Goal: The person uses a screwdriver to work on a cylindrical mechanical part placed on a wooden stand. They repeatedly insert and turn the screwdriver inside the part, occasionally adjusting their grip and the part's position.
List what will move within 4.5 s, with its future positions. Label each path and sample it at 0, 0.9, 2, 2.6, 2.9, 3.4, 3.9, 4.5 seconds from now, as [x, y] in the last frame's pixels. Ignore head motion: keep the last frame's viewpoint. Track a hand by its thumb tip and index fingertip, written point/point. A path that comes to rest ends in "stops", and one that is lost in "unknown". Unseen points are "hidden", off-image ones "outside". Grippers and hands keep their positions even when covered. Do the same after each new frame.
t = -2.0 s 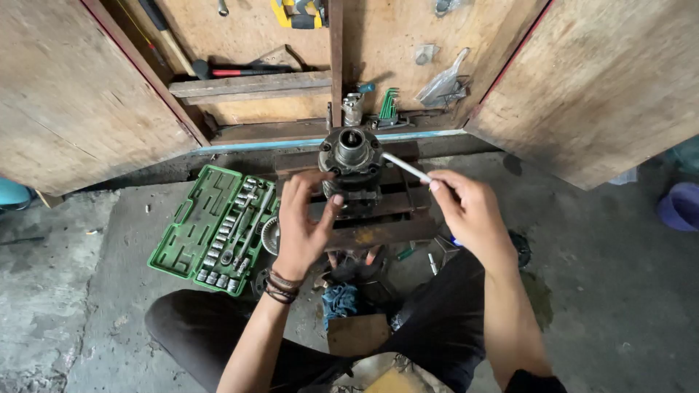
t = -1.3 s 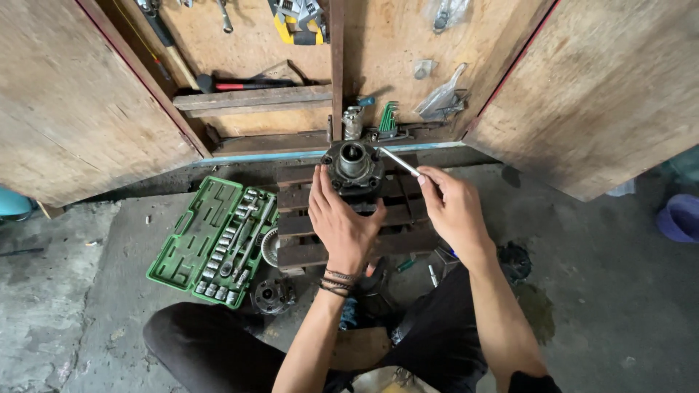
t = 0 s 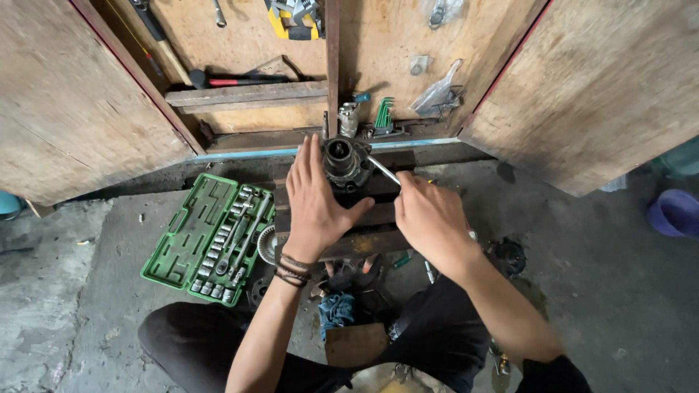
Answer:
long silver L-shaped hex key: [400, 183] [409, 192] [422, 120] [412, 154] [404, 157] [404, 161] [403, 174] [376, 150]
left hand: [371, 205]/[314, 134] [389, 179]/[378, 165] [379, 162]/[375, 157] [380, 162]/[377, 158] [376, 171]/[370, 141] [369, 193]/[325, 144] [365, 203]/[345, 144] [364, 207]/[354, 140]
right hand: [403, 194]/[398, 186] [374, 250]/[377, 227] [441, 88]/[445, 84] [425, 130]/[423, 136] [399, 151]/[418, 159] [397, 162]/[407, 168] [402, 176]/[403, 181] [377, 152]/[378, 140]

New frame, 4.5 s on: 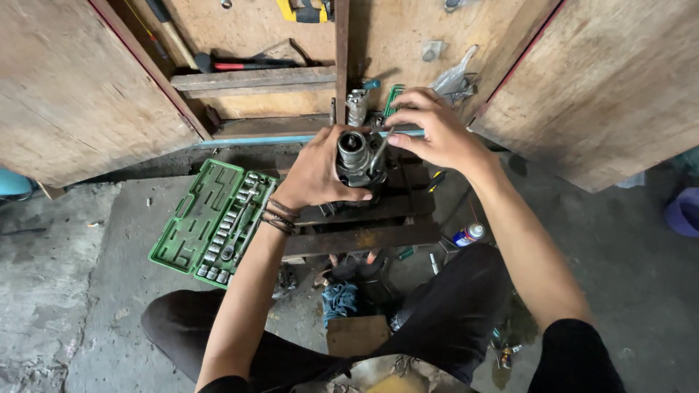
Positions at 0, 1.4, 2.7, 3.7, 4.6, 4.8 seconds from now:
long silver L-shaped hex key: [387, 140] [380, 128] [417, 191] [381, 211] [375, 134] [374, 119]
left hand: [373, 200]/[363, 129] [371, 196]/[346, 119] [368, 186]/[348, 118] [394, 257]/[372, 225] [354, 223]/[346, 212] [353, 217]/[345, 206]
right hand: [388, 142]/[389, 129] [363, 111]/[358, 95] [407, 187]/[407, 182] [368, 189]/[368, 165] [379, 138]/[372, 140] [375, 137]/[369, 135]

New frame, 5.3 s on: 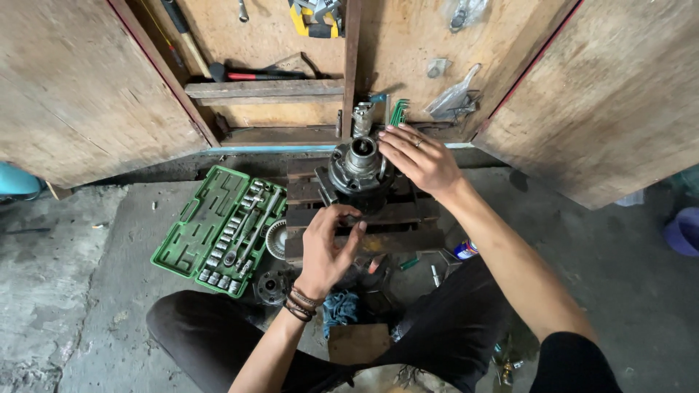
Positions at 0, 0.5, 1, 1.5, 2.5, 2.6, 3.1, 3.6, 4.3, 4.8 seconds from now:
long silver L-shaped hex key: [387, 131] [428, 183] [415, 212] [412, 212] [399, 208] [397, 209] [385, 211] [417, 151] [366, 133] [366, 132]
left hand: [364, 222]/[358, 213] [358, 204]/[353, 192] [364, 172]/[359, 141] [366, 172]/[357, 138] [390, 169]/[390, 170] [389, 170]/[390, 168] [382, 176]/[388, 171] [386, 168]/[385, 163] [384, 166]/[374, 164] [384, 165]/[374, 164]
right hand: [389, 146]/[379, 142] [419, 174]/[414, 161] [397, 189]/[390, 171] [393, 184]/[392, 182] [402, 247]/[401, 212] [396, 253]/[398, 207] [373, 255]/[364, 245] [444, 135]/[441, 133] [356, 101]/[354, 94] [359, 97]/[357, 90]

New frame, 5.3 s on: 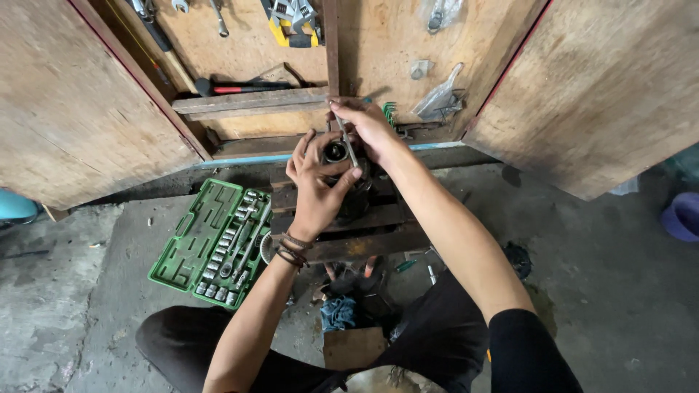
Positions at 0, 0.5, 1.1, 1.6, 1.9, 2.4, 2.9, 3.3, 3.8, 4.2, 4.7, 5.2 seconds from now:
long silver L-shaped hex key: [346, 138] [394, 146] [380, 212] [368, 215] [368, 214] [400, 156] [358, 142] [356, 139] [396, 144] [394, 206] [365, 218] [400, 204]
dark cylindrical metal mechanical part: [342, 174] [346, 176] [351, 177] [352, 179] [353, 179] [352, 174] [350, 175] [346, 174] [350, 178] [353, 177] stops
left hand: [362, 169]/[358, 167] [362, 166]/[362, 162] [366, 174]/[366, 169] [364, 175]/[366, 173] [365, 175]/[367, 172] [370, 176]/[367, 172] [371, 178]/[363, 172] [370, 174]/[363, 172] [369, 169]/[369, 162] [368, 174]/[371, 169] [365, 182]/[369, 177] [369, 183]/[371, 174]
right hand: [331, 104]/[331, 99] [423, 124]/[434, 121] [380, 240]/[397, 247] [358, 253]/[372, 257] [357, 256]/[368, 259] [430, 142]/[433, 140] [343, 103]/[342, 96] [344, 98]/[345, 94] [427, 110]/[436, 113] [396, 235]/[421, 243] [353, 262]/[363, 268] [415, 229]/[429, 235]

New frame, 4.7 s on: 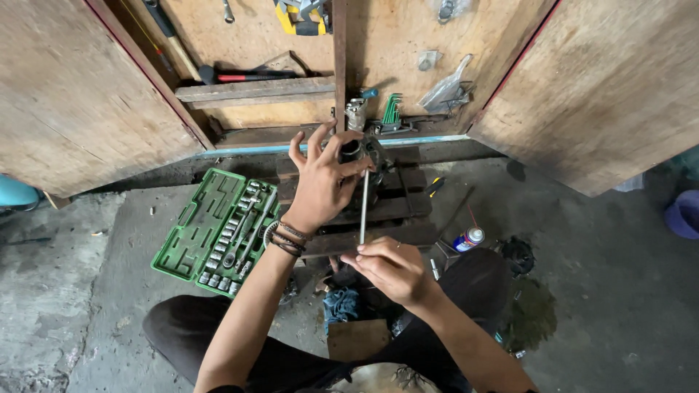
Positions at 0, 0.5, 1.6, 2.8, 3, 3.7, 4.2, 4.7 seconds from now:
long silver L-shaped hex key: [364, 211] [399, 197] [358, 129] [392, 202] [376, 210] [386, 210] [392, 139] [356, 135]
right hand: [350, 254]/[360, 261] [414, 223]/[428, 229] [339, 89]/[338, 84] [395, 234]/[413, 239] [369, 250]/[385, 253] [393, 249]/[402, 248] [416, 112]/[417, 101] [346, 97]/[344, 89]

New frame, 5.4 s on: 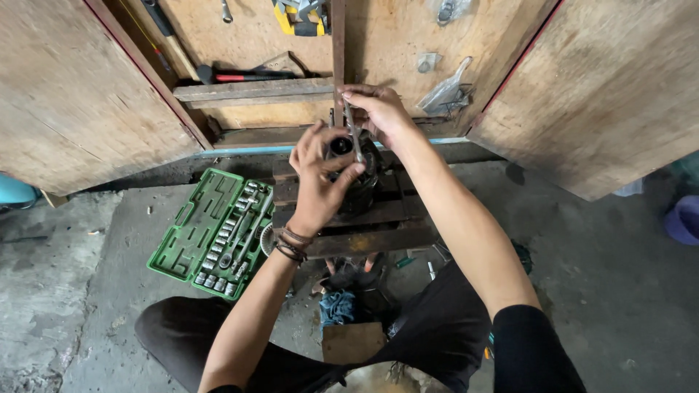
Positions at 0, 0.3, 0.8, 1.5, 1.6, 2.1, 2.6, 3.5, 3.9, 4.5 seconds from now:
long silver L-shaped hex key: [353, 130] [371, 131] [396, 208] [372, 218] [372, 217] [393, 204] [391, 149] [364, 139] [366, 130] [398, 199]
left hand: [368, 167]/[365, 163] [375, 174]/[375, 165] [371, 174]/[374, 168] [368, 179]/[374, 175] [369, 179]/[373, 176] [372, 180]/[373, 176] [373, 178]/[371, 175] [376, 177]/[373, 172] [374, 167]/[376, 161] [370, 172]/[373, 167]
right hand: [346, 92]/[345, 86] [371, 87]/[368, 75] [404, 238]/[419, 246] [368, 257]/[373, 261] [368, 257]/[374, 260] [406, 228]/[402, 215] [411, 134]/[402, 130] [357, 109]/[346, 109] [369, 107]/[350, 101] [418, 226]/[412, 211]

